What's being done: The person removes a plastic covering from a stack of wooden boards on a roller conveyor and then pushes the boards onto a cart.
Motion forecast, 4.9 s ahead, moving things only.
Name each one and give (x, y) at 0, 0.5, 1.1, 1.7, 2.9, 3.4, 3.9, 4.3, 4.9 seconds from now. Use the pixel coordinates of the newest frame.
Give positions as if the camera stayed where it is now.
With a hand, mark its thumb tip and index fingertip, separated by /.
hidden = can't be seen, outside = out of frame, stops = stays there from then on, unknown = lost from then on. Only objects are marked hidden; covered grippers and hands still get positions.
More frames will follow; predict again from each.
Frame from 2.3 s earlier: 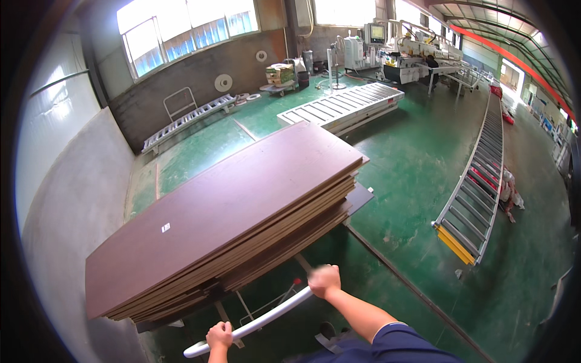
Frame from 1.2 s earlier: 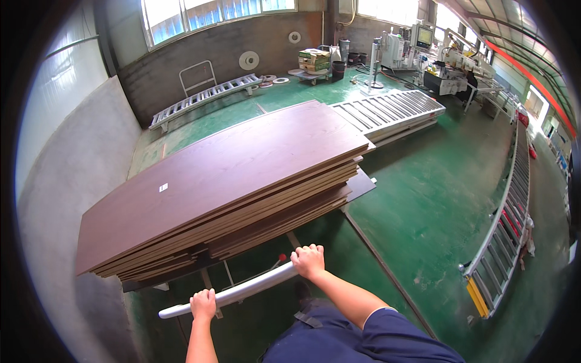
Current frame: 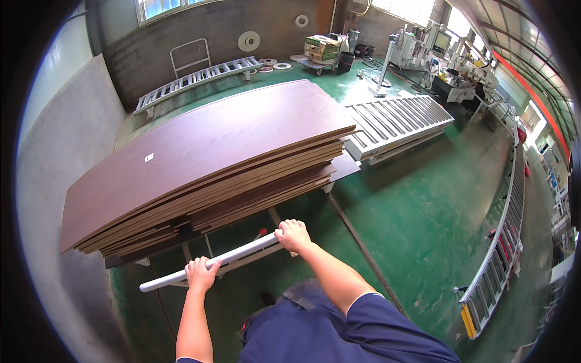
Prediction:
metal transfer cart with white handle: (245, 258) (235, 264) (244, 263) (248, 269) (247, 270) (249, 271) (251, 270) (251, 270) (232, 268)
metal lever with red knob: (260, 236) (248, 236) (247, 233) (251, 235) (251, 236) (253, 237) (255, 237) stops
left hand: (219, 263)/(208, 264) (209, 263)/(199, 263) (201, 252)/(197, 260) (193, 250)/(191, 257) (201, 256)/(200, 262) (200, 258)/(199, 264) (203, 258)/(202, 264) (206, 257)/(205, 263) (253, 240)/(251, 238)
right hand: (277, 232)/(282, 231) (265, 230)/(272, 230) (275, 230)/(281, 232) (292, 231)/(295, 231) stops

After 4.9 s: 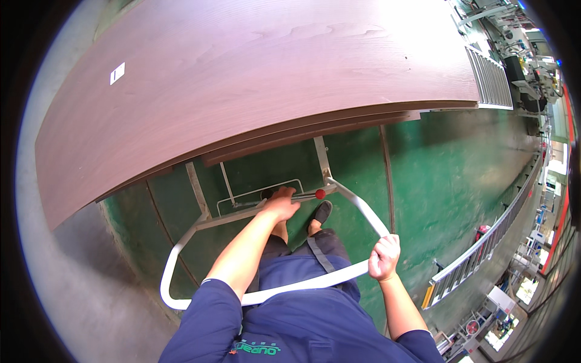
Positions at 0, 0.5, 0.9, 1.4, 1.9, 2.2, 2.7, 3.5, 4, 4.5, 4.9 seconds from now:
stack of brown wooden boards: (245, 77) (240, 88) (240, 88) (240, 88) (240, 88) (240, 88) (313, 56) stops
metal lever with red knob: (304, 196) (284, 197) (281, 195) (277, 191) (275, 207) (234, 228) stops
left hand: (297, 204)/(291, 192) (326, 200)/(324, 194) unknown
right hand: (374, 254)/(378, 255) (373, 259)/(379, 259) (373, 261)/(379, 260) (373, 258)/(380, 258) (368, 258)/(374, 257) (367, 256)/(372, 256) (363, 256)/(368, 257) stops

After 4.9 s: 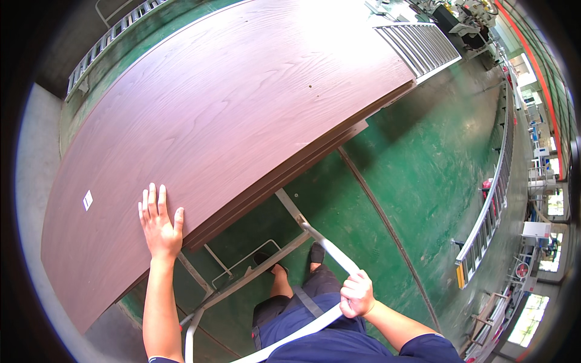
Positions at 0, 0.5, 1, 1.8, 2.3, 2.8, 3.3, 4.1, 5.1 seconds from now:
stack of brown wooden boards: (223, 136) (228, 135) (232, 133) (242, 124) (248, 118) (255, 111) (261, 109) (264, 106) (270, 109)

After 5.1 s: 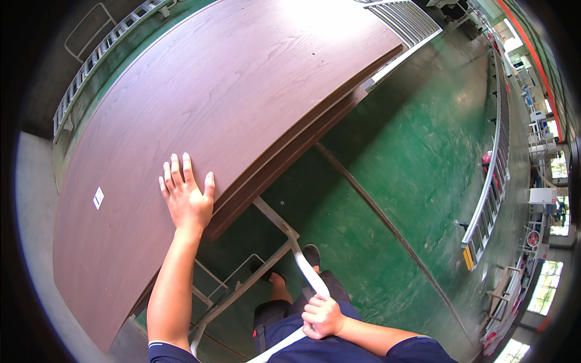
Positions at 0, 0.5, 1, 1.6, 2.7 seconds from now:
stack of brown wooden boards: (216, 129) (222, 124) (225, 123) (237, 109) (278, 82)
left hand: (207, 176)/(184, 156) (215, 167)/(191, 147) (226, 147)/(202, 127) (244, 127)/(218, 108) (276, 92)/(250, 74)
right hand: (308, 321)/(314, 320) (304, 322)/(310, 321) (303, 319)/(309, 318) (295, 323)/(301, 321) (361, 277)/(365, 272)

